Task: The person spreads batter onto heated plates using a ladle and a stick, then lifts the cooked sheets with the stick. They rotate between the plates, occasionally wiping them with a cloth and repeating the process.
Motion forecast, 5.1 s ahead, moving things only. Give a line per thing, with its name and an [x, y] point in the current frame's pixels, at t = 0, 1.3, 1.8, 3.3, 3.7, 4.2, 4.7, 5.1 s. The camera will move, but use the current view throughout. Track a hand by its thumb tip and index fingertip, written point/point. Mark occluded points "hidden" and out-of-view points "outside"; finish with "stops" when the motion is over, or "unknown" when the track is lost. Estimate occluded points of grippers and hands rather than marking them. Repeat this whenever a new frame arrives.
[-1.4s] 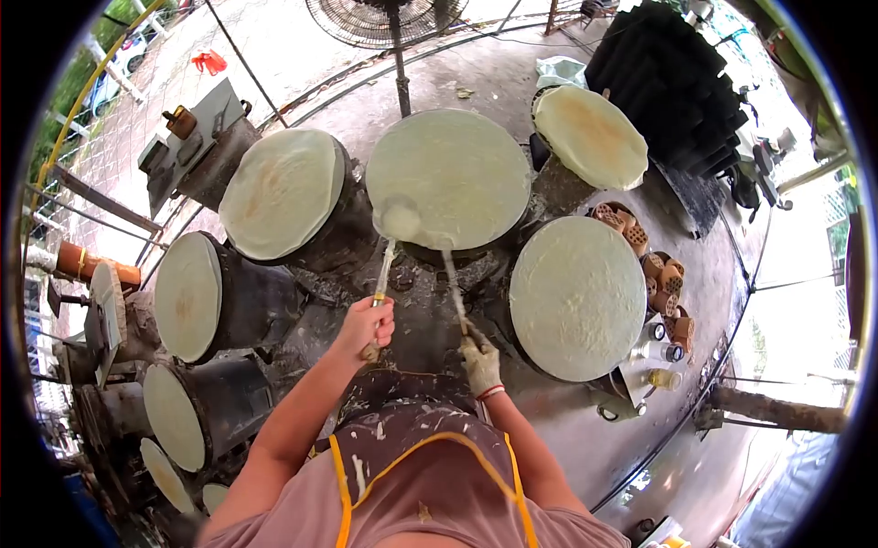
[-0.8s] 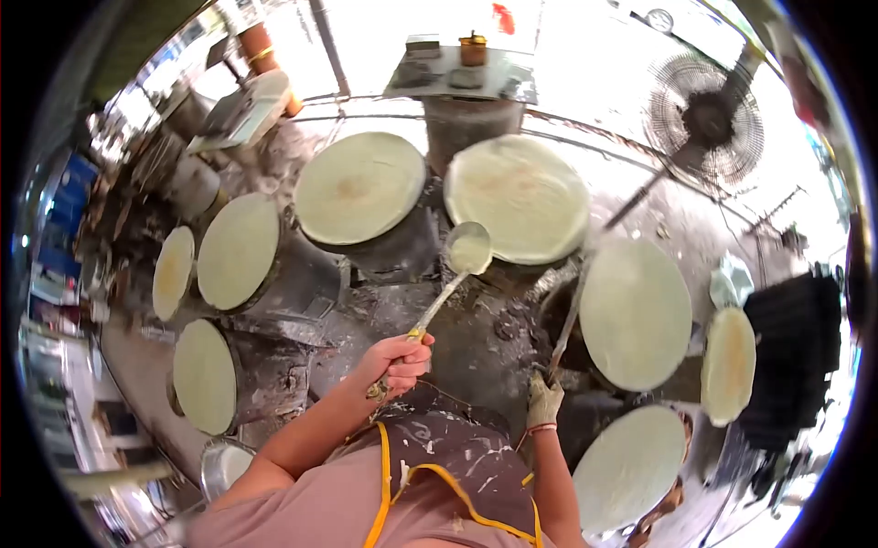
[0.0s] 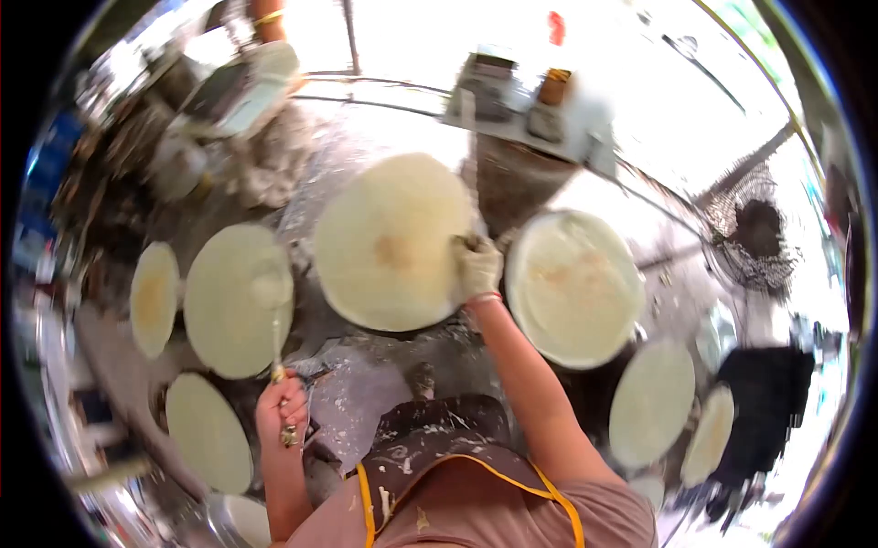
metal ladle: [276, 329] [545, 352] [653, 405] [359, 443] stops
flat wooden spreading stick: [473, 192] [720, 415] [729, 440] [381, 489] [385, 475] stops
round cooked batter sheet: [394, 244] [684, 374] [749, 450] hidden hidden hidden hidden hidden
left hand: [282, 381]/[289, 372] [521, 396]/[526, 392] [631, 440]/[635, 438] [374, 479]/[380, 476] [376, 466]/[382, 463] stops
right hand: [458, 235]/[461, 244] [722, 399]/[719, 392] [731, 442]/[730, 442] [513, 348]/[513, 355] [514, 343]/[514, 349] [514, 344]/[519, 354] [514, 348]/[517, 355] [522, 343]/[520, 349]

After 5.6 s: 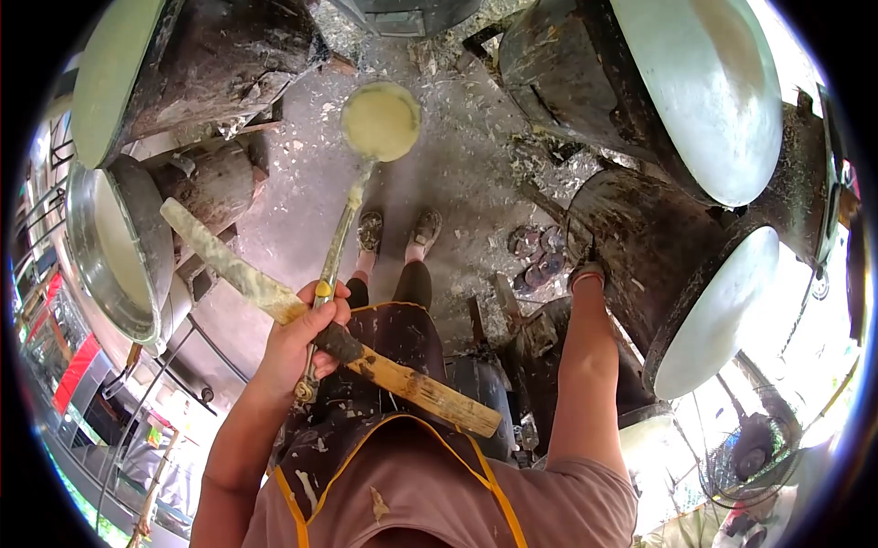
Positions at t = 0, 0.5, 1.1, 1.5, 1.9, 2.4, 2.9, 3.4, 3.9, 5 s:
metal ladle: [354, 199] [313, 212] [65, 333] [102, 326] [106, 305] hidden hidden outside [739, 397] [801, 323]
flat wooden spreading stick: [327, 333] [291, 349] [120, 363] [92, 277] [120, 293] hidden [112, 386] [637, 453] [668, 423] [720, 381]
left hand: [328, 301]/[345, 295] [292, 324]/[312, 315] [104, 398]/[118, 393] [122, 353]/[126, 357] [119, 326]/[122, 338] unknown
right hand: [583, 287]/[580, 281] [572, 251]/[567, 246] [134, 388]/[112, 346] [90, 281]/[97, 265] [116, 293]/[124, 291] unknown

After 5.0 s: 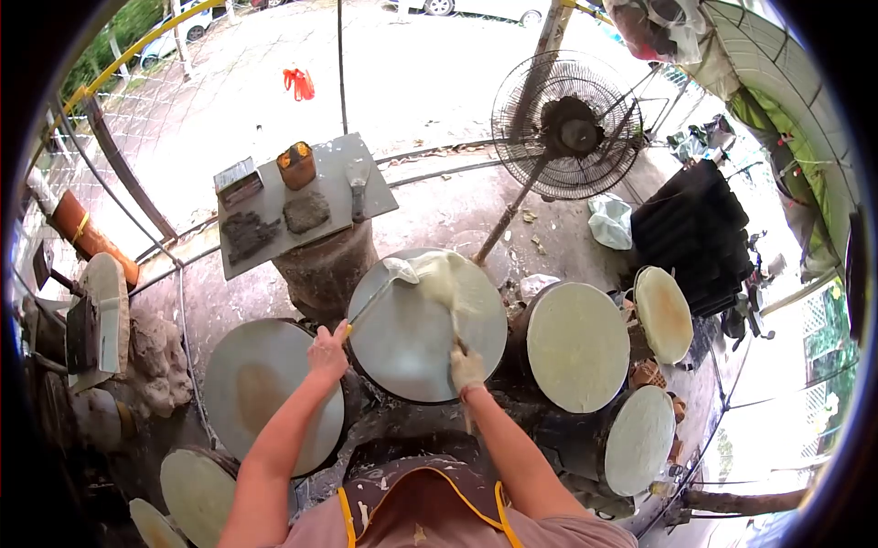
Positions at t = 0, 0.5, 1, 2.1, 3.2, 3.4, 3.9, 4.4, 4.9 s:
metal ladle: [384, 285] [358, 317] [313, 329] [405, 406] [302, 459] [242, 508] [300, 521] [414, 514] [458, 490]
flat wooden spreading stick: [458, 340] [440, 321] [453, 301] [470, 295] [414, 424] [385, 431] [454, 428] [485, 415] [507, 385]
left hand: [337, 351]/[344, 322] [320, 389]/[324, 364] [348, 402]/[346, 398] [433, 482]/[419, 472] [340, 528]/[338, 519] outside/[301, 547] outside outside/[447, 545] [489, 534]/[483, 524]
right hand: [457, 345]/[457, 346] [458, 338]/[453, 336] [468, 321]/[467, 322] [484, 323]/[476, 324] [409, 435]/[407, 430] [393, 444]/[396, 437] [446, 439]/[443, 438] [506, 429]/[505, 425] [521, 407]/[518, 399]

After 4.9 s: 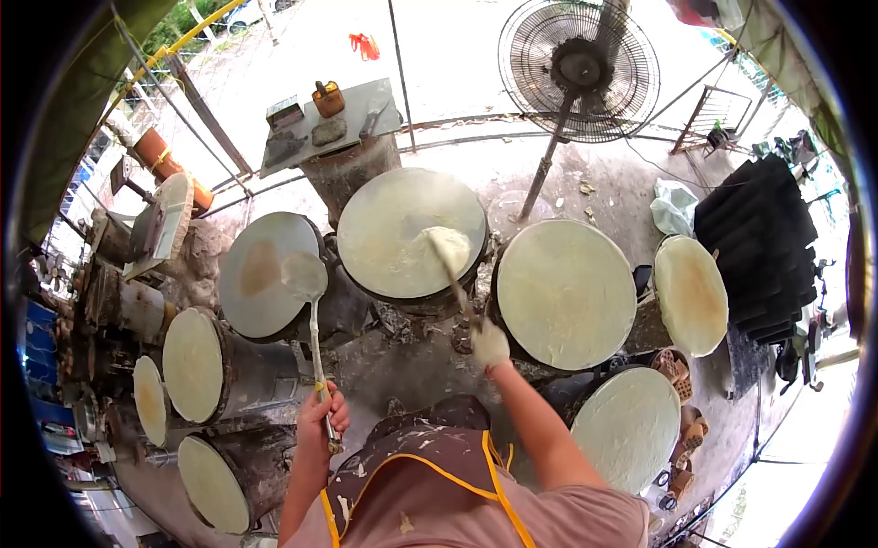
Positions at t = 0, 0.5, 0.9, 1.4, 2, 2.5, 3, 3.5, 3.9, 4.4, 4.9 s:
metal ladle: [314, 326] [311, 321] [335, 318] [343, 304] [329, 263] [253, 280] [260, 243] [231, 241] [214, 249] [201, 272] [183, 280]
flat wooden spreading stick: [462, 299] [457, 289] [440, 253] [442, 244] [460, 271] [419, 277] [303, 275] [274, 275] [251, 262] [263, 259] [236, 274]
left hand: [326, 397]/[331, 387] [311, 382]/[314, 374] [333, 375]/[334, 368] [345, 346]/[343, 350] [335, 320]/[333, 321] [264, 333]/[267, 335] [257, 288]/[255, 284] [222, 288]/[221, 278] [203, 300]/[202, 280] [190, 322]/[190, 305] [187, 336]/[180, 324]
right hand: [471, 326]/[475, 321] [453, 295]/[456, 285] [450, 274]/[450, 268] [455, 257]/[454, 255] [455, 290]/[453, 287] [422, 292]/[420, 285] [306, 296]/[313, 287] [274, 286]/[283, 281] [255, 274]/[260, 275] [269, 271]/[274, 265] [249, 268]/[255, 270]

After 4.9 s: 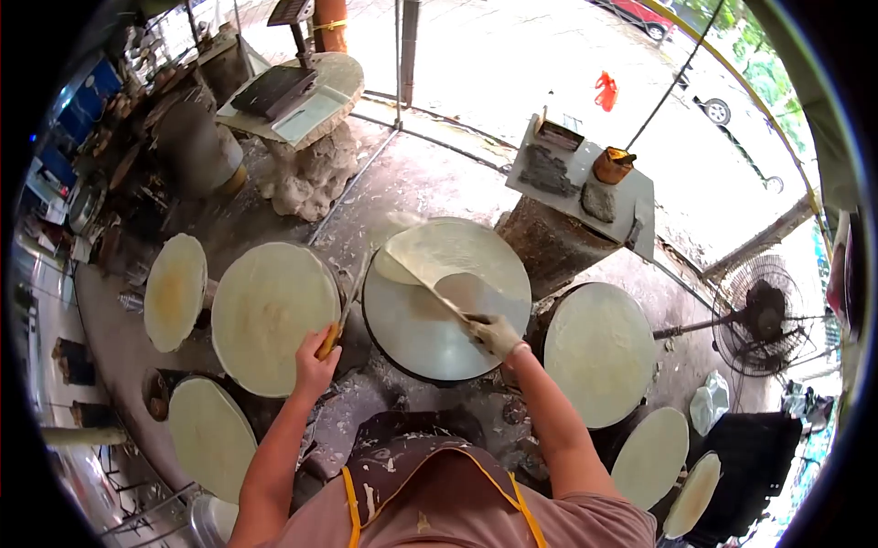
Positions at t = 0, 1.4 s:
metal ladle: [368, 263] [313, 424]
flat wooden spreading stick: [442, 300] [473, 312]
left hand: [335, 346]/[331, 322] [356, 474]/[353, 463]
right hand: [474, 316]/[470, 314] [502, 310]/[499, 315]

